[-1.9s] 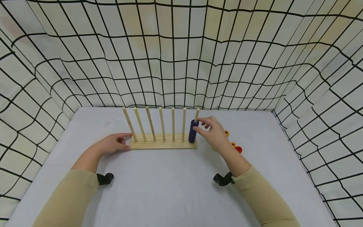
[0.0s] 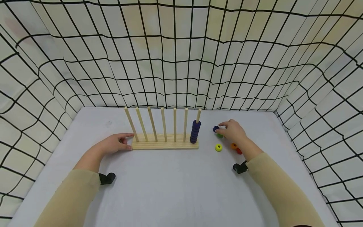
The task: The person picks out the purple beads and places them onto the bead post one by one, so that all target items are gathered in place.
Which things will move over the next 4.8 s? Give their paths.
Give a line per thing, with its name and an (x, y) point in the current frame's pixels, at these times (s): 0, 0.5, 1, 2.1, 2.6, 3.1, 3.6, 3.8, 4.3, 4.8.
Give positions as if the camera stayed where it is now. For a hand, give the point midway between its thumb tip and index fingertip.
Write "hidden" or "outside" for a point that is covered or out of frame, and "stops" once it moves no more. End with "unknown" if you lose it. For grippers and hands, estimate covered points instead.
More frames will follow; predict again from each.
purple bead: (216, 129) (216, 129) (216, 127) (218, 122) (216, 120) (214, 115) (208, 108) (205, 108) (201, 109) (200, 110)
right hand: (210, 129) (209, 129) (209, 128) (211, 123) (209, 120) (206, 115) (200, 109) (198, 108) (195, 109) (193, 111)

